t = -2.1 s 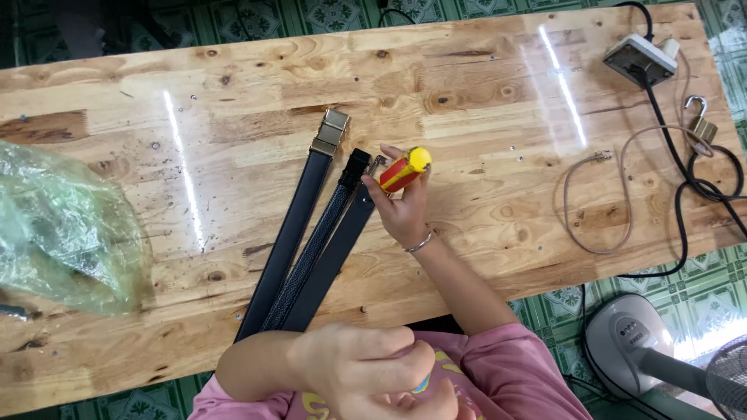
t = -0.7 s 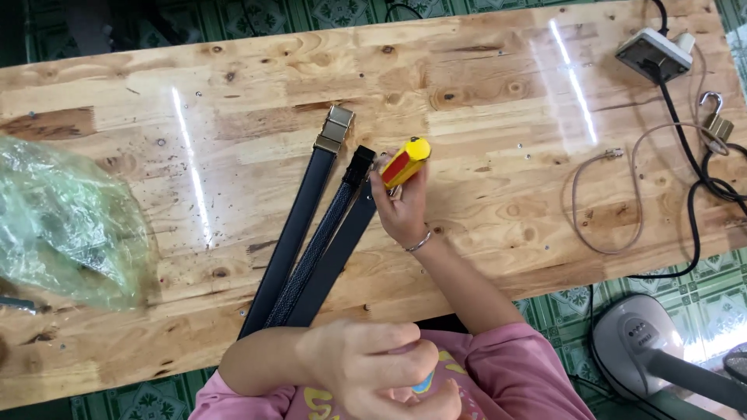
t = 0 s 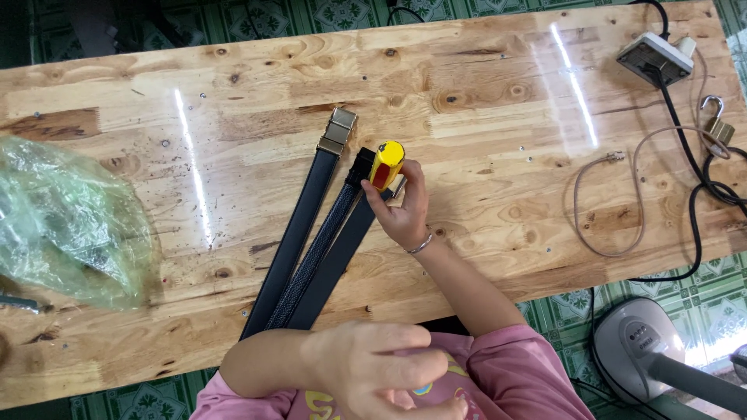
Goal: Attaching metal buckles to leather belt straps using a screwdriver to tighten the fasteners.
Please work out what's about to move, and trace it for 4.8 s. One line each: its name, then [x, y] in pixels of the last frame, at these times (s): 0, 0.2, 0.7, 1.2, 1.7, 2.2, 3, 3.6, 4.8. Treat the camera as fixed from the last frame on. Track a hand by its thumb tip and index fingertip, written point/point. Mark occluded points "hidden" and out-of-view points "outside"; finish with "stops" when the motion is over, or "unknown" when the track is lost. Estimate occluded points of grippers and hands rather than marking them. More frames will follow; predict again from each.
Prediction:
yellow and red screwdriver: [386, 166] [395, 170] [393, 175] [404, 176] [397, 185] [392, 176] [425, 155] [391, 161] [392, 169]
left hand: [434, 401]/[466, 402] [436, 405]/[440, 394] [451, 411]/[436, 381] [423, 392]/[454, 404] [447, 415]/[438, 384] [431, 401]/[454, 403] [425, 401]/[435, 390] [430, 398]/[451, 404] [324, 165]/[321, 154]
right hand: [367, 184]/[392, 162] [374, 190]/[392, 160] [363, 195]/[395, 167] [391, 193]/[383, 174] [366, 193]/[385, 172] [377, 193]/[396, 175] [398, 174]/[403, 154] [370, 184]/[393, 161] [375, 185]/[384, 164]

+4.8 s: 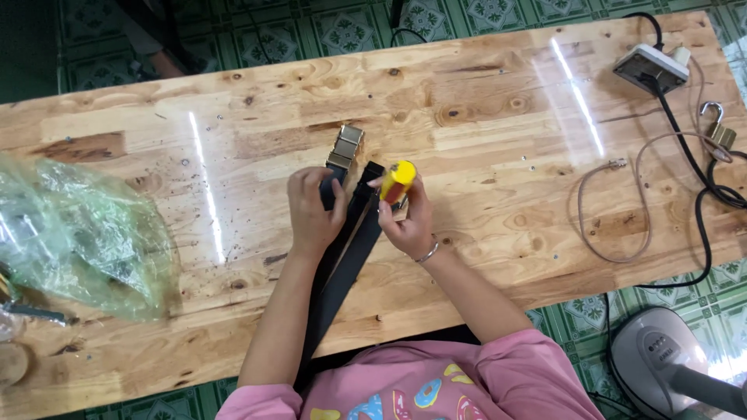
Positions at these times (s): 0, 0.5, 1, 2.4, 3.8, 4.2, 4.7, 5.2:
yellow and red screwdriver: [397, 183] [405, 179] [406, 187] [403, 183] [398, 184] [405, 180] [398, 202] [416, 209]
left hand: [333, 181]/[330, 171] [336, 180]/[333, 167] [350, 186]/[351, 183] [347, 188]/[353, 181] [350, 189]/[359, 178] [373, 210]/[377, 193] [381, 214]/[387, 203] [388, 215]/[391, 208]
right hand: [381, 198]/[389, 178] [386, 200]/[405, 176] [376, 203]/[416, 179] [383, 201]/[410, 174] [375, 200]/[409, 167] [397, 201]/[410, 171] [373, 209]/[387, 185] [373, 207]/[410, 197]

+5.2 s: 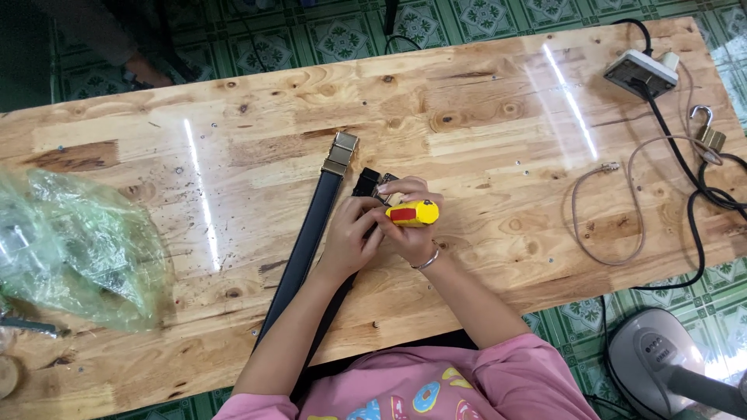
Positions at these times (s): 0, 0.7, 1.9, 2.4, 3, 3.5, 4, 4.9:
yellow and red screwdriver: [412, 213] [416, 209] [413, 206] [412, 209] [405, 193] [408, 195] [417, 188] [402, 181]
left hand: [384, 219]/[388, 212] [389, 220]/[392, 208] [388, 214]/[391, 208] [385, 215]/[389, 210] [339, 198]/[346, 180] [307, 178]/[318, 176] [320, 178]/[329, 179] [324, 181]/[332, 181]
right hand: [369, 212]/[406, 202] [386, 209]/[413, 193] [388, 210]/[409, 190] [386, 214]/[404, 193] [382, 208]/[415, 180] [377, 208]/[407, 180] [379, 198]/[406, 170] [389, 209]/[393, 166]

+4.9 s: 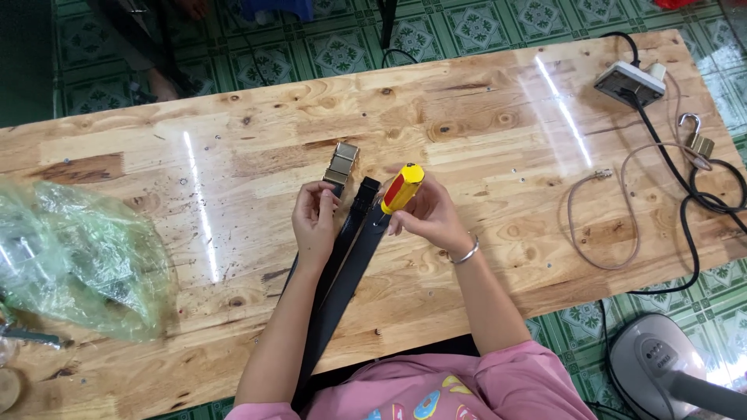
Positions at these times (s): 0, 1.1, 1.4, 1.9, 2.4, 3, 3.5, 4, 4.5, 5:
yellow and red screwdriver: [402, 189] [398, 188] [396, 197] [404, 197] [405, 193] [407, 185] [418, 183] [404, 189] [389, 201] [384, 204]
right hand: [389, 216]/[392, 174] [390, 219]/[381, 190] [392, 224]/[383, 195] [401, 217]/[392, 196] [397, 213]/[388, 193] [396, 211]/[394, 184] [390, 210]/[405, 177] [396, 202]/[401, 146] [383, 200]/[382, 172] [382, 202]/[378, 163]

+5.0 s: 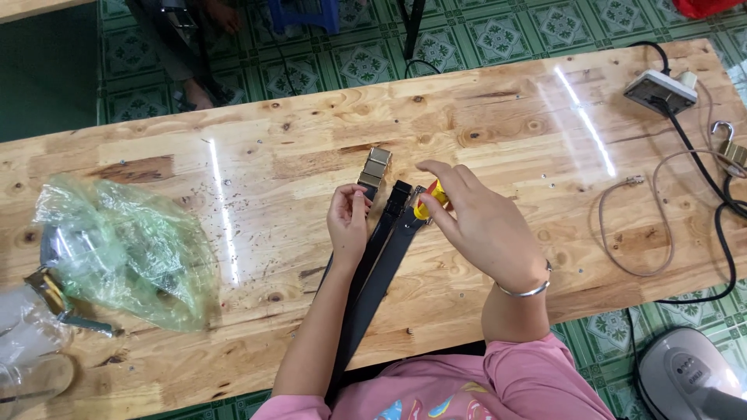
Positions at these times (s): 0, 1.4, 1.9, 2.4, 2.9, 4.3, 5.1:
yellow and red screwdriver: [430, 201] [436, 202] [435, 204] [436, 202] [440, 198] [563, 178] [470, 163]
left hand: [358, 192]/[365, 192] [357, 191]/[366, 192] [358, 191]/[366, 192] [357, 191]/[366, 192] [357, 190]/[366, 192] [422, 237]/[401, 215] [426, 227]/[414, 212]
right hand: [429, 199]/[424, 163] [433, 213]/[427, 175] [443, 220]/[423, 176] [430, 213]/[426, 170] [442, 211]/[430, 173] [534, 161]/[559, 164] [444, 168]/[474, 162]

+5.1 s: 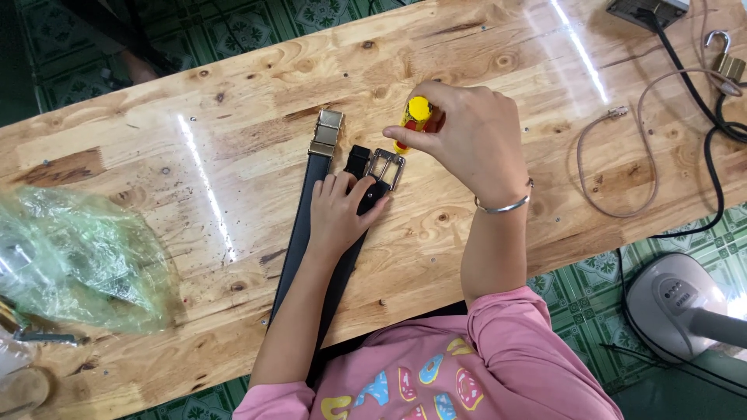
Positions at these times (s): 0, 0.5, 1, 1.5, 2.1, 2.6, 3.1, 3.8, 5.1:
right hand: [386, 131]/[421, 119] [384, 122]/[419, 109] [384, 133]/[409, 109] [400, 139]/[414, 115] [389, 139]/[393, 111] [397, 144]/[400, 115] [387, 148]/[408, 122] [379, 141]/[401, 122] [383, 138]/[400, 118]

